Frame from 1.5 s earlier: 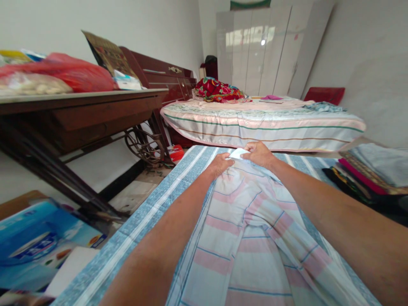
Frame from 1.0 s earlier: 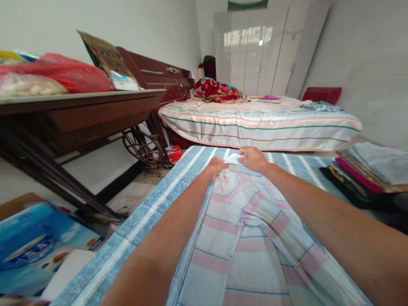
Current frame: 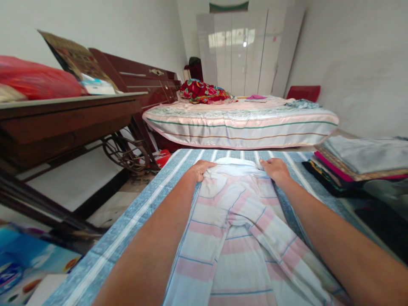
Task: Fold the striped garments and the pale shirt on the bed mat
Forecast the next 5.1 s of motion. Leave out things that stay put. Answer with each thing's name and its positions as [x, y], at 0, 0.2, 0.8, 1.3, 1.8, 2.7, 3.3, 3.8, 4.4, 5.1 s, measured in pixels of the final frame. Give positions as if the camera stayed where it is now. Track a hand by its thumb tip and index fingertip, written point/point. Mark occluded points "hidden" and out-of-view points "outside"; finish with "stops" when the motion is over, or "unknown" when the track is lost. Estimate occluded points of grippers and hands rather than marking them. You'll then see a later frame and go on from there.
pale shirt with pink and blue stripes: [245, 240] [244, 240] [242, 242] [242, 242] [241, 240] [241, 243] [240, 243] [240, 243] [243, 242] [245, 249]
left hand: [218, 167]/[217, 168] [220, 164]/[217, 167] [218, 165]/[217, 165] [213, 157]/[212, 159] [211, 175]/[217, 175] [216, 174]/[221, 175] [209, 179]/[213, 178] [215, 182]/[219, 183] [213, 181]/[215, 175] [222, 189]/[225, 183]
right hand: [260, 161]/[263, 167] [252, 162]/[259, 169] [251, 162]/[254, 162] [257, 160]/[257, 158] [260, 176]/[258, 174] [260, 176]/[256, 178] [243, 184]/[240, 188] [242, 188]/[243, 194] [244, 190]/[247, 193] [294, 231]/[291, 230]

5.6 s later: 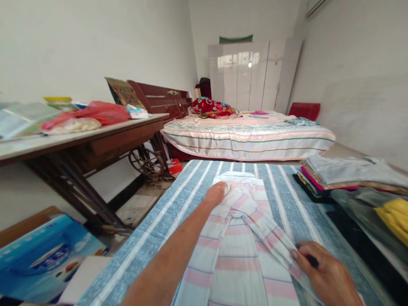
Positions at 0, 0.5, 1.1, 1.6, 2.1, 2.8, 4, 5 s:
pale shirt with pink and blue stripes: [241, 240] [240, 239] [242, 249] [246, 281] [250, 294] [250, 301] [245, 303] [242, 275]
left hand: [222, 189]/[228, 187] [229, 191]/[229, 187] [224, 194]/[226, 190] [222, 295]/[217, 262] outside/[225, 301] outside outside [233, 216]/[233, 215]
right hand: [294, 254]/[298, 262] [307, 255]/[322, 271] [308, 254]/[318, 268] [312, 256]/[312, 263] [312, 256]/[313, 261] [335, 298]/[328, 281] outside/[343, 298] outside/[338, 300]

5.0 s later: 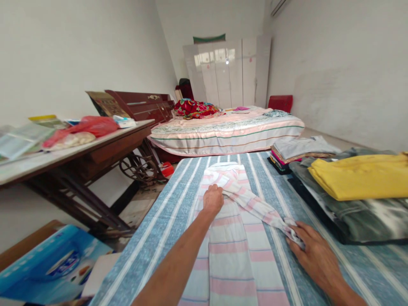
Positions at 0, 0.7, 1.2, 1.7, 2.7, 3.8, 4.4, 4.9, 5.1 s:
left hand: [220, 195]/[221, 194] [214, 198]/[216, 199] [219, 194]/[216, 198] [218, 197]/[219, 195] [218, 197]/[219, 196] [217, 199]/[219, 197] stops
right hand: [292, 239]/[289, 228] [295, 235]/[292, 226] [297, 232]/[295, 223] [308, 231]/[302, 223] [367, 305]/outside unknown

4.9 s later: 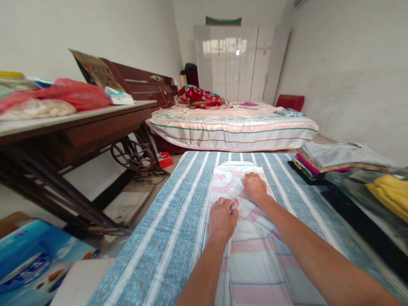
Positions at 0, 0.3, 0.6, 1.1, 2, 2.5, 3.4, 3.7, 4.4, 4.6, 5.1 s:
pale shirt with pink and blue stripes: [249, 240] [248, 239] [248, 239] [247, 240] [251, 247] [256, 258] [256, 257] [250, 255] [250, 257] [250, 257] [255, 257]
left hand: [234, 210]/[235, 207] [233, 211]/[233, 210] [233, 211]/[233, 210] [233, 210]/[233, 209] [233, 207]/[233, 206] [232, 204]/[232, 201] [237, 195]/[239, 194] [240, 207]/[243, 209] stops
right hand: [244, 181]/[245, 182] [244, 181]/[247, 181] [244, 183]/[246, 182] [233, 193]/[233, 186] [242, 190]/[244, 180] [288, 274]/[283, 238] [288, 288]/[282, 250] unknown

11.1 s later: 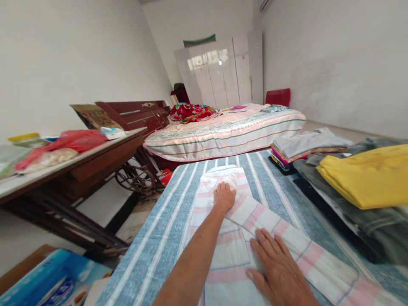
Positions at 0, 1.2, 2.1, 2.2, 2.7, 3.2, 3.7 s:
pale shirt with pink and blue stripes: [232, 238] hidden [235, 225] [235, 224] [238, 225] stops
right hand: [250, 271]/[250, 242] [252, 271]/[252, 243] [226, 182]/[229, 182] [224, 182]/[228, 181] [223, 185]/[227, 184] [222, 183]/[225, 183] [220, 181]/[223, 181]

